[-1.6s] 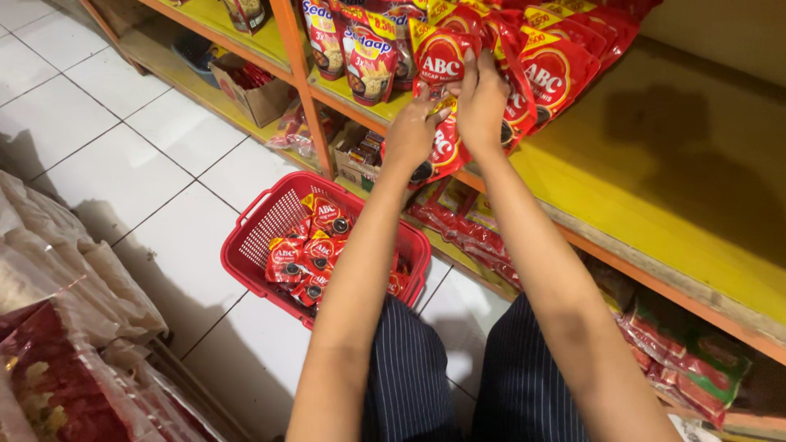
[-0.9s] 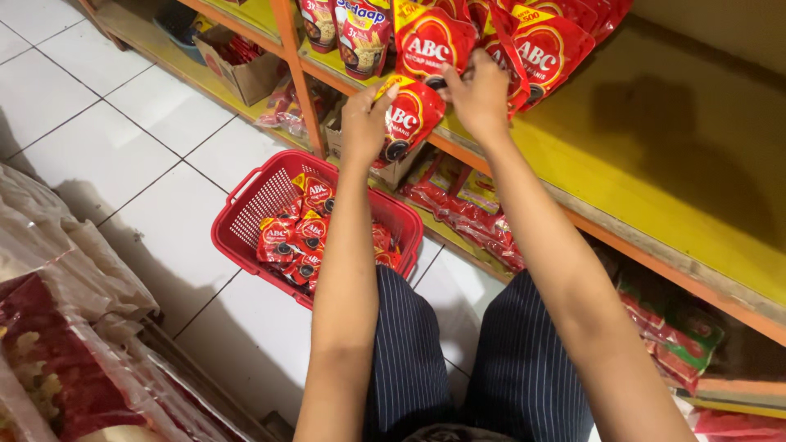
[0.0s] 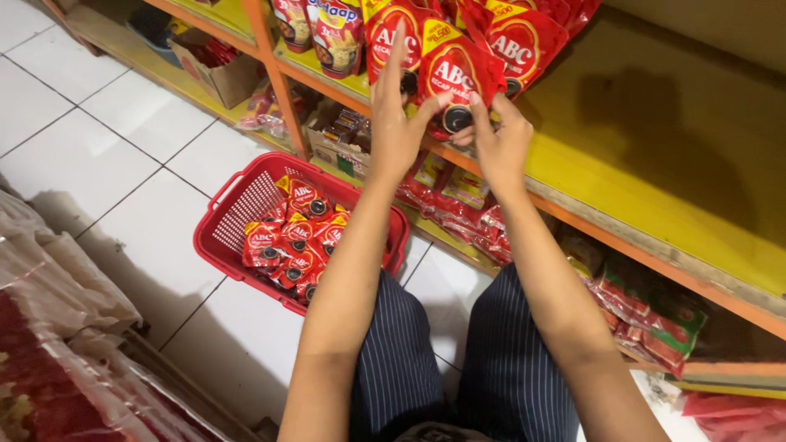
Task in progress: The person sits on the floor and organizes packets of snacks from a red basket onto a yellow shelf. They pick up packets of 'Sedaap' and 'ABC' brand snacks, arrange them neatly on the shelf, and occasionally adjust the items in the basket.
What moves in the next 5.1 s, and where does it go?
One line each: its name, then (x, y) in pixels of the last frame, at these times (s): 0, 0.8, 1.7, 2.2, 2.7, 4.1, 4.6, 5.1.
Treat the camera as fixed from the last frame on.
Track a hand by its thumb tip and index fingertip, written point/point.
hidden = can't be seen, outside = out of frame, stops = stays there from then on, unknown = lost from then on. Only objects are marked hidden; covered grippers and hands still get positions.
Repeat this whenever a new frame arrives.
large red ABC sauce pouch: (457, 79) (469, 81) hidden hidden hidden (469, 68) (479, 58) (481, 55)
large red ABC sauce pouch: (306, 198) (306, 198) (306, 198) (315, 192) (312, 199) (395, 108) (411, 68) (432, 43)
left hand: (446, 102)/(403, 34) (442, 132)/(441, 55) (265, 222)/(266, 212) (246, 225)/(246, 212) (247, 227)/(249, 216) (378, 97)/(360, 85) (437, 103)/(412, 51) (447, 80)/(433, 22)
right hand: (469, 100)/(468, 111) (475, 101)/(488, 103) (357, 239)/(351, 224) (318, 222)/(328, 193) (338, 200)/(313, 178) (423, 107)/(419, 102) (447, 86)/(459, 71) (451, 89)/(466, 60)

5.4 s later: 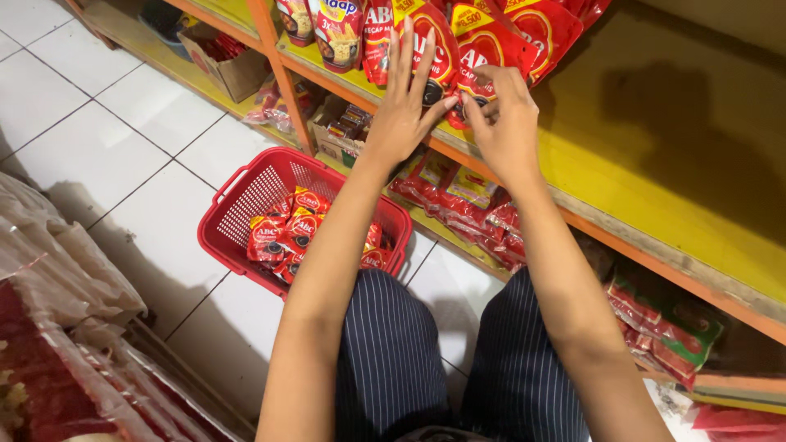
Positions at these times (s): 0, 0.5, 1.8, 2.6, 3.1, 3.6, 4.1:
red plastic basket: (302, 227) (302, 227) (302, 227) (302, 227) (326, 258) (341, 266) (364, 288)
large red ABC sauce pouch: (489, 59) (480, 73) stops
left hand: (454, 98)/(430, 36) (461, 98)/(430, 39) (367, 176)/(340, 141) (317, 267)/(311, 259) (370, 288)/(369, 292) (383, 310)/(375, 310) (391, 320)/(371, 302)
right hand: (466, 95)/(476, 70) outside (441, 126)/(447, 123) (391, 259)/(373, 246) (408, 268)/(394, 263) (418, 283)/(420, 278) (428, 300)/(418, 287)

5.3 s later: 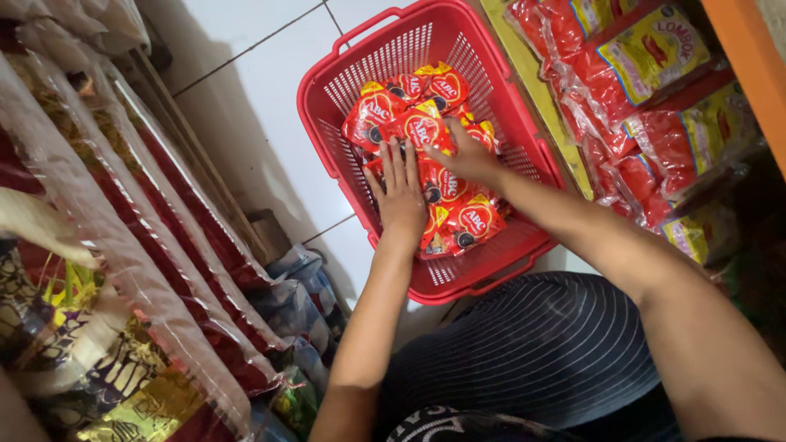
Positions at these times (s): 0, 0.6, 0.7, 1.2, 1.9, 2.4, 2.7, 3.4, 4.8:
bunch of small red ABC pouches: (432, 157) (422, 149) (418, 155) (514, 160) outside outside outside (715, 258) (606, 179)
left hand: (425, 191)/(405, 143) (400, 182)/(381, 134) (388, 174)/(366, 130) (404, 127)/(392, 96) (737, 275)/outside outside outside (686, 265)/(698, 236) (595, 201)/(601, 160)
right hand: (424, 155)/(445, 119) (421, 138)/(430, 121) (417, 138)/(419, 125) (528, 124)/(526, 86) outside outside outside outside/(769, 384) (714, 375)/(718, 343)

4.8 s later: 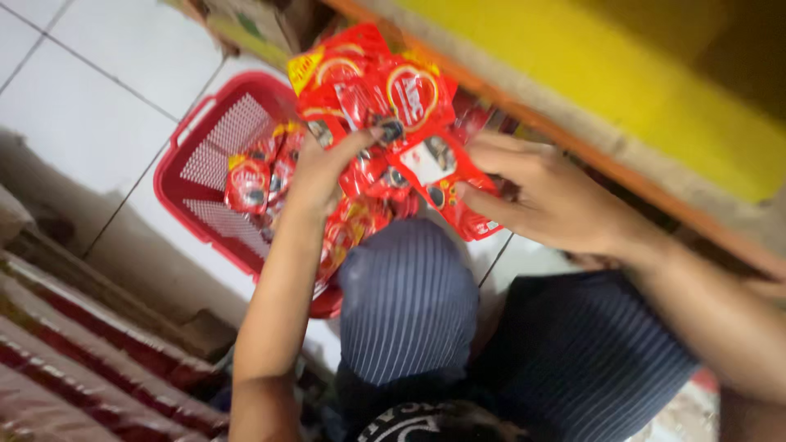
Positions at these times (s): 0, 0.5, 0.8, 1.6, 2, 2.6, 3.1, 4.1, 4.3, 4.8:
bunch of small red ABC pouches: (375, 117) (494, 46) (514, 7) (446, 31) (406, 55) (381, 57) (386, 57) (401, 61) (411, 64) (406, 64)
small red ABC sauce pouch: (452, 184) (579, 5) outside outside outside outside outside outside outside outside
left hand: (373, 133)/(368, 107) (516, 64)/(509, 13) (537, 29)/outside (489, 45)/(456, 2) (447, 66)/(405, 20) (397, 62)/(368, 28) (410, 65)/(377, 27) (424, 71)/(394, 29) (433, 73)/(403, 28) (402, 69)/(391, 42)
right hand: (470, 195)/(468, 175) (593, 25)/outside outside outside outside outside outside (522, 87)/outside outside/(503, 16) outside

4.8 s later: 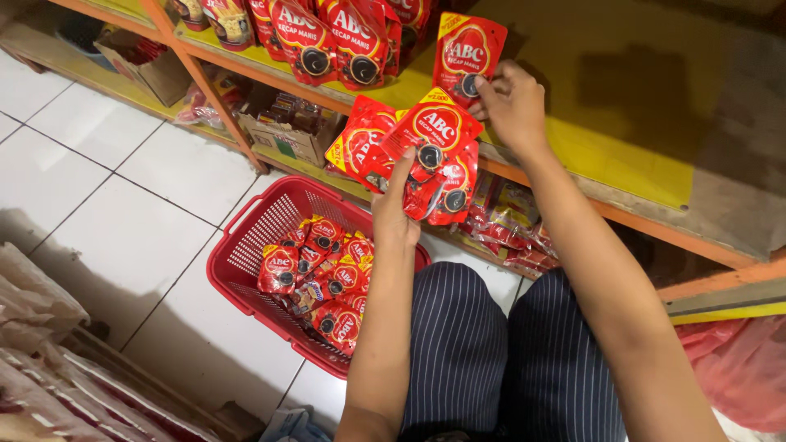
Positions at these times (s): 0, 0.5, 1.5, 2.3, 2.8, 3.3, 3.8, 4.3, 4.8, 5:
bunch of small red ABC pouches: (409, 156) (408, 153) (406, 162) (400, 162) (402, 158) (390, 151) (377, 155) (381, 155) (387, 153) (388, 152)
small red ABC sauce pouch: (467, 58) (452, 43) hidden hidden hidden hidden hidden hidden hidden hidden
small red ABC sauce pouch: (435, 135) (427, 133) (440, 66) (447, 51) (451, 38) (451, 38) (451, 38) hidden hidden hidden
small red ABC sauce pouch: (453, 187) (445, 187) (432, 184) (423, 180) (428, 187) (423, 178) (442, 66) (444, 48) (453, 37) (453, 37)
small red ABC sauce pouch: hidden hidden (421, 129) (407, 130) (418, 127) (399, 126) (402, 139) (404, 138) (410, 136) (418, 137)
left hand: (408, 157)/(398, 144) (406, 156)/(398, 142) (403, 158)/(410, 148) (395, 160)/(398, 157) (402, 161)/(406, 160) (394, 158)/(399, 153) (387, 162)/(383, 153) (391, 161)/(387, 153) (396, 160)/(396, 155) (402, 160)/(399, 150)
right hand: (472, 81)/(478, 80) (468, 68)/(477, 62) (493, 46)/(499, 41) (449, 83)/(472, 76) (464, 82)/(490, 64) (459, 117)/(461, 123) (454, 79)/(474, 63) (450, 79)/(480, 60) (469, 74)/(497, 62) (453, 118)/(452, 126)

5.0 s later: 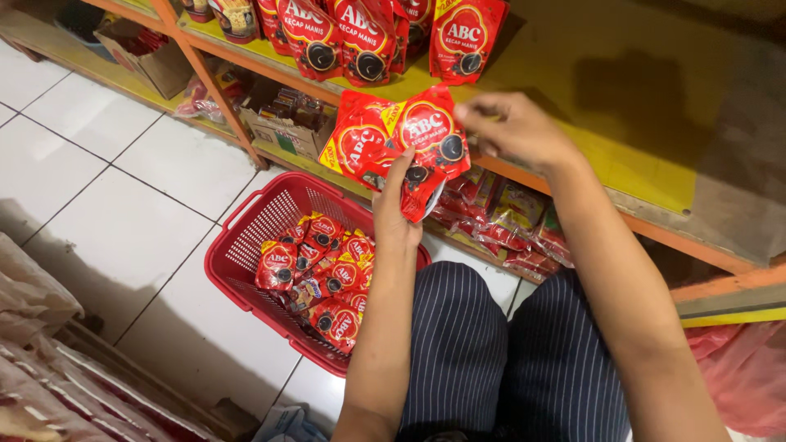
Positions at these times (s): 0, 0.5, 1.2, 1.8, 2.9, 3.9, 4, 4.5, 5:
bunch of small red ABC pouches: (393, 147) (380, 153) (387, 153) (420, 158) (400, 162) (424, 188) (422, 188) (423, 184) (436, 129)
small red ABC sauce pouch: (430, 130) (448, 61) (464, 39) (480, 24) (480, 24) hidden hidden hidden hidden
small red ABC sauce pouch: hidden (390, 120) (396, 122) (438, 111) (456, 42) hidden hidden (469, 24) hidden
small red ABC sauce pouch: (356, 147) (359, 150) (366, 150) (406, 136) (387, 142) (449, 54) (450, 42) (448, 54) (448, 54)
left hand: (408, 156)/(404, 146) (405, 155)/(396, 138) (412, 157)/(401, 139) (443, 169)/(442, 154) (425, 160)/(419, 142) (436, 172)/(431, 137) (436, 171)/(428, 131) (430, 159)/(427, 128) (418, 136)/(419, 128)
right hand: (460, 114)/(458, 122) (462, 64)/(461, 62) (455, 71)/(481, 58) (454, 110)/(453, 114) (446, 77)/(478, 63) (484, 44)/(476, 55) (482, 38)/(473, 49) (482, 59)/(504, 55) (456, 113)/(452, 114)

